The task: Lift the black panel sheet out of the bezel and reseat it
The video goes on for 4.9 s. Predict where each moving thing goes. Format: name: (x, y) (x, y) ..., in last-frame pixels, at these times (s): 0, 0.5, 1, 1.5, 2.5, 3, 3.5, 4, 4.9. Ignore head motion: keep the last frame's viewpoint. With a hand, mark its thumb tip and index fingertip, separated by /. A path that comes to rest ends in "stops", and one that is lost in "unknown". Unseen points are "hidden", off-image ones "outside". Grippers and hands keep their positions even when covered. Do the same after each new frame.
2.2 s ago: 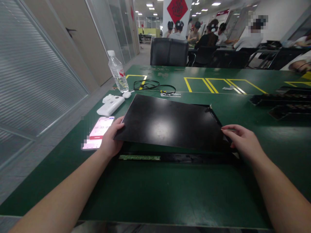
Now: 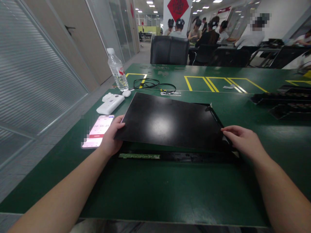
left hand: (127, 124)/(131, 116) (127, 123)/(129, 118) (128, 124)/(129, 118) (130, 120)/(129, 120) (131, 123)/(134, 116) (132, 124)/(135, 116) (131, 123)/(135, 116) (130, 122)/(134, 114) (134, 129)/(131, 123)

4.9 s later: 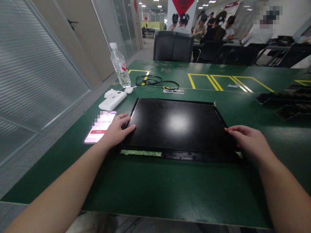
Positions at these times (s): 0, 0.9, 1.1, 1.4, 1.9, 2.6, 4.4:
left hand: (136, 126)/(133, 120) (136, 127)/(134, 121) (136, 127)/(133, 121) (136, 127)/(134, 121) (136, 127)/(134, 121) (136, 128)/(134, 122) (136, 147)/(140, 132)

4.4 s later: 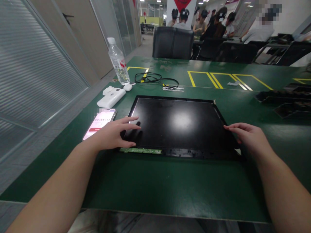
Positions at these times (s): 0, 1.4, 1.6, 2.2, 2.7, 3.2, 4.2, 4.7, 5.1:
left hand: (135, 145)/(140, 130) (136, 128)/(136, 122) (131, 124)/(131, 120) (128, 124)/(134, 120) (130, 125)/(136, 121) (128, 124)/(129, 114) (127, 120)/(131, 117) (126, 120)/(129, 110) (134, 120)/(126, 108)

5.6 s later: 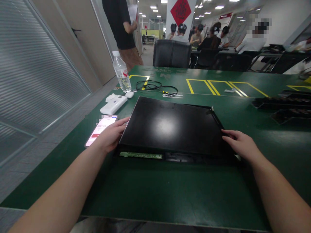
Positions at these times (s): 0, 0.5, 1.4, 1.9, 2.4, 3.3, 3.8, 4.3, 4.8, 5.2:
black panel sheet: (173, 124) (173, 124) (174, 118) (186, 119) (219, 116) (260, 118) (253, 118) (247, 118) stops
left hand: (136, 128)/(135, 119) (132, 124)/(134, 118) (133, 122)/(132, 112) (127, 117)/(130, 110) (105, 107)/(124, 106) (141, 133)/(141, 119) (143, 136)/(141, 123) (143, 138)/(142, 126) stops
right hand: (222, 136)/(220, 132) (222, 136)/(220, 132) (226, 132)/(224, 131) (245, 127)/(240, 125) (257, 130)/(264, 123) (267, 131)/(276, 128) (257, 132)/(266, 129) (253, 133)/(258, 128) stops

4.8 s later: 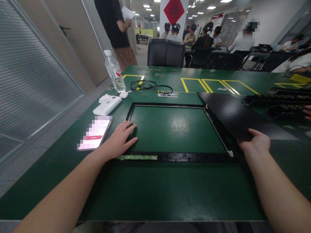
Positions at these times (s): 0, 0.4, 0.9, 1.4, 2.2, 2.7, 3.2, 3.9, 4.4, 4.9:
black panel sheet: (240, 115) (240, 115) (242, 114) (231, 108) (189, 123) (177, 125) (160, 120) stops
left hand: (138, 138)/(137, 127) (138, 137)/(137, 126) (138, 137)/(139, 128) (135, 131)/(137, 123) (121, 118)/(129, 117) (118, 120)/(124, 115) (106, 117)/(113, 105) (113, 120)/(118, 111) (119, 121)/(123, 114) (115, 119)/(118, 112)
right hand: (245, 130)/(250, 125) (245, 130)/(250, 126) (248, 128)/(254, 125) (255, 124)/(257, 120) (241, 123)/(238, 123) (226, 129)/(225, 127) (218, 131)/(215, 127) (221, 128)/(219, 124) (219, 128)/(219, 125) (218, 130)/(218, 124)

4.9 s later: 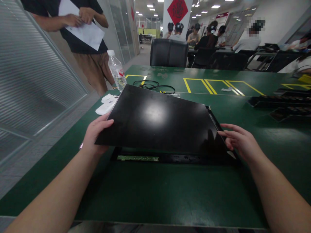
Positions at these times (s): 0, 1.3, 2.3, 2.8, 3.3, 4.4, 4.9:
black panel sheet: (164, 121) (166, 123) (168, 124) stops
left hand: (116, 119)/(119, 112) (124, 123)/(126, 115) (128, 125)/(127, 122) (128, 124)/(128, 121) (130, 124)/(132, 119) (130, 125)/(132, 122) (130, 126)/(133, 123)
right hand: (222, 132)/(221, 126) (222, 131)/(222, 126) (222, 132)/(222, 129) (223, 132)/(224, 129) (222, 132)/(223, 131) (221, 133)/(220, 133) (221, 133)/(220, 133)

